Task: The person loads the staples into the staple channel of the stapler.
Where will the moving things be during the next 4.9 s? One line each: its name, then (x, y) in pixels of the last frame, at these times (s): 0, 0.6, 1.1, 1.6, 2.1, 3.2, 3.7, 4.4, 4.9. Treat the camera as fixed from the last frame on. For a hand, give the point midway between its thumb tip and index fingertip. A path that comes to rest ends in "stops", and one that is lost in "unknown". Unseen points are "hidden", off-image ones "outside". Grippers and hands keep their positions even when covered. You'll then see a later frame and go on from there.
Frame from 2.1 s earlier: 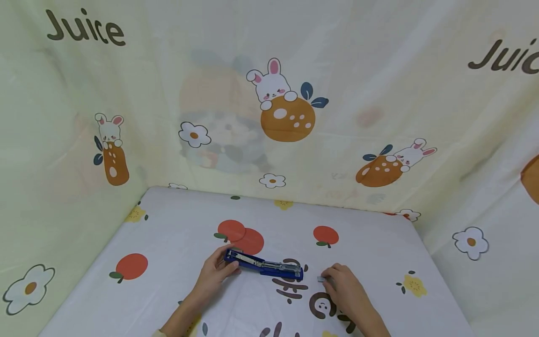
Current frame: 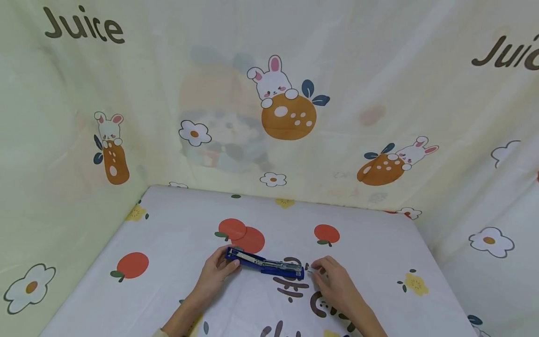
silver strip of staples: (312, 271) (309, 268) (304, 266) (301, 266) (300, 266) stops
right hand: (319, 268) (314, 266) (311, 265) stops

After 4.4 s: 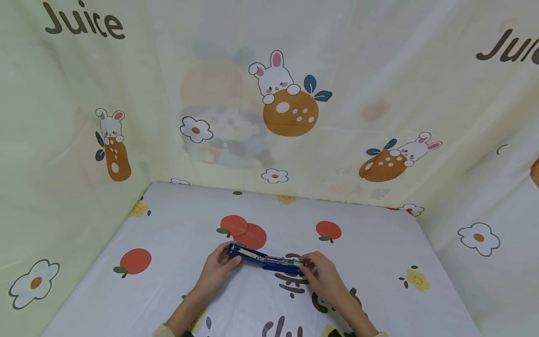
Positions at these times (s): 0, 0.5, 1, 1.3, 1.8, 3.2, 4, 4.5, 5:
blue stapler: (268, 261) (268, 261) (268, 261) (268, 261) (269, 261) (274, 261) (279, 261) stops
left hand: (250, 246) (250, 246) (250, 249) (251, 250) (254, 250) (270, 248) (275, 248) (278, 249) (279, 251)

